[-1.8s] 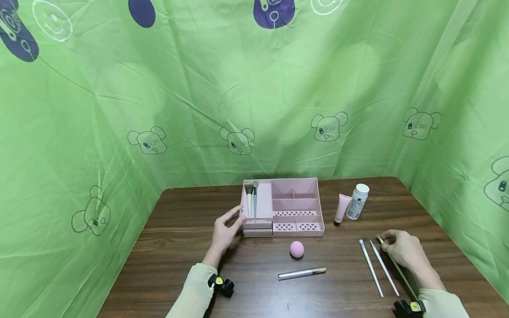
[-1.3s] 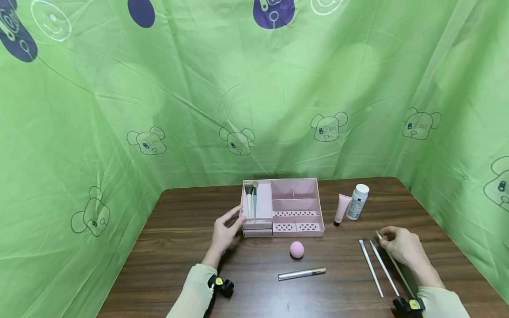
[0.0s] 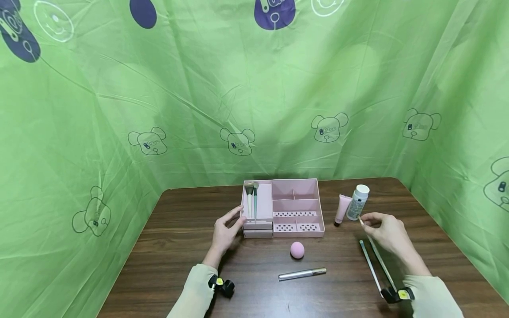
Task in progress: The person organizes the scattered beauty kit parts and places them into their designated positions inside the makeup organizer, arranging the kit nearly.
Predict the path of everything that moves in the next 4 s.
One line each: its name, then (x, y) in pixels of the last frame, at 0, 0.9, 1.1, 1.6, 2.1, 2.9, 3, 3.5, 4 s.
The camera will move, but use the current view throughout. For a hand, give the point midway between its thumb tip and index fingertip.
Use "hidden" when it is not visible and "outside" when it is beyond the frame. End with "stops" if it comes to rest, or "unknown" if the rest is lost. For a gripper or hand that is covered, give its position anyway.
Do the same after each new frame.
slim pale pink makeup brush: (378, 254) (345, 230) (337, 226) (319, 214) (304, 207) (289, 201) (288, 200) (283, 198) (274, 194)
right hand: (363, 224) (334, 206) (327, 203) (308, 191) (294, 185) (280, 178) (279, 177) (273, 175) (268, 173)

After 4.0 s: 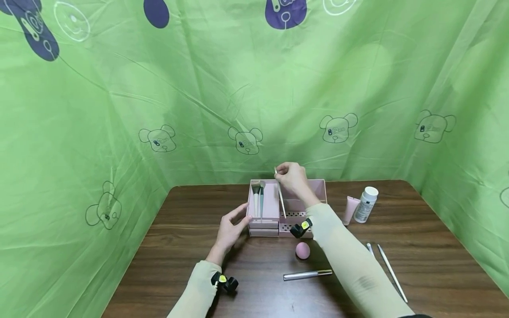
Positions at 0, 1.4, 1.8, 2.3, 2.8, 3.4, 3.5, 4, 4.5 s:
slim pale pink makeup brush: (281, 193) (270, 203) stops
right hand: (275, 173) (278, 182) (280, 181) (286, 183) (290, 185) (299, 190) (301, 192) (314, 198) (331, 206)

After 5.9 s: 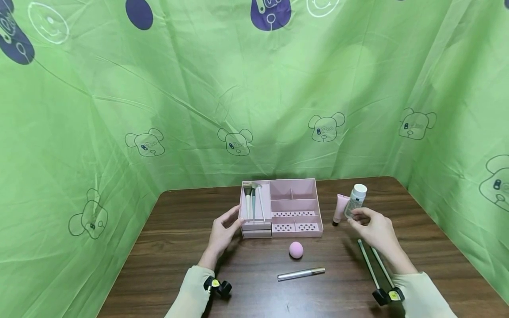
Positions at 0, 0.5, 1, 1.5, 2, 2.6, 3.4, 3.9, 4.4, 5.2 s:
slim white makeup brush with dark tip: (383, 268) (383, 268) (383, 268) (383, 268) (383, 268) (383, 267) (380, 263) (375, 257) (370, 249) (349, 236)
right hand: (352, 218) (361, 225) (368, 232) (370, 238) (370, 245) (374, 248) (372, 241) (366, 235) (362, 226) (341, 215)

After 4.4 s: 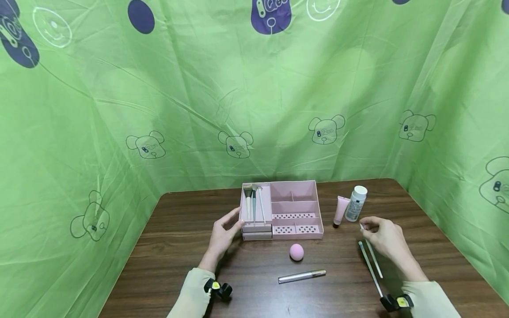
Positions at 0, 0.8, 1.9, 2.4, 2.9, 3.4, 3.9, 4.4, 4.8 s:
slim white makeup brush with dark tip: (371, 251) (350, 238) (319, 223) (308, 218) (299, 214) (288, 209) (276, 204) (272, 201) (268, 199)
right hand: (362, 228) (341, 217) (312, 202) (300, 197) (291, 193) (281, 189) (269, 183) (266, 181) (263, 180)

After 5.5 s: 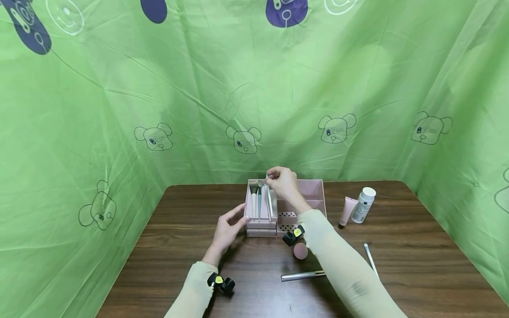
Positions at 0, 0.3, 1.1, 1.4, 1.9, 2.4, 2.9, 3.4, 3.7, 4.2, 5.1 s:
right hand: (265, 178) (264, 179) (266, 184) (268, 184) (272, 184) (277, 187) (284, 190) (289, 191) (295, 193) (307, 195) (325, 202)

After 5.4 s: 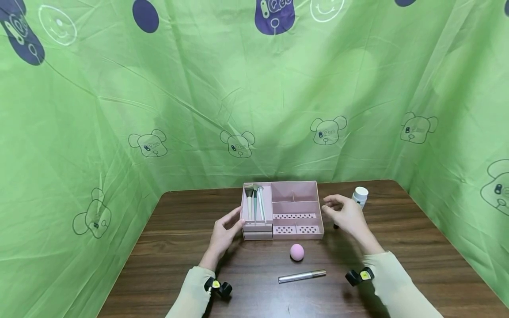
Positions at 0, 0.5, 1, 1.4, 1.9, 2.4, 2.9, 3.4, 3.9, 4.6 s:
right hand: (325, 205) (332, 210) (339, 215) (344, 221) (352, 226) (355, 232) (355, 239) (354, 243) (362, 247) (364, 250)

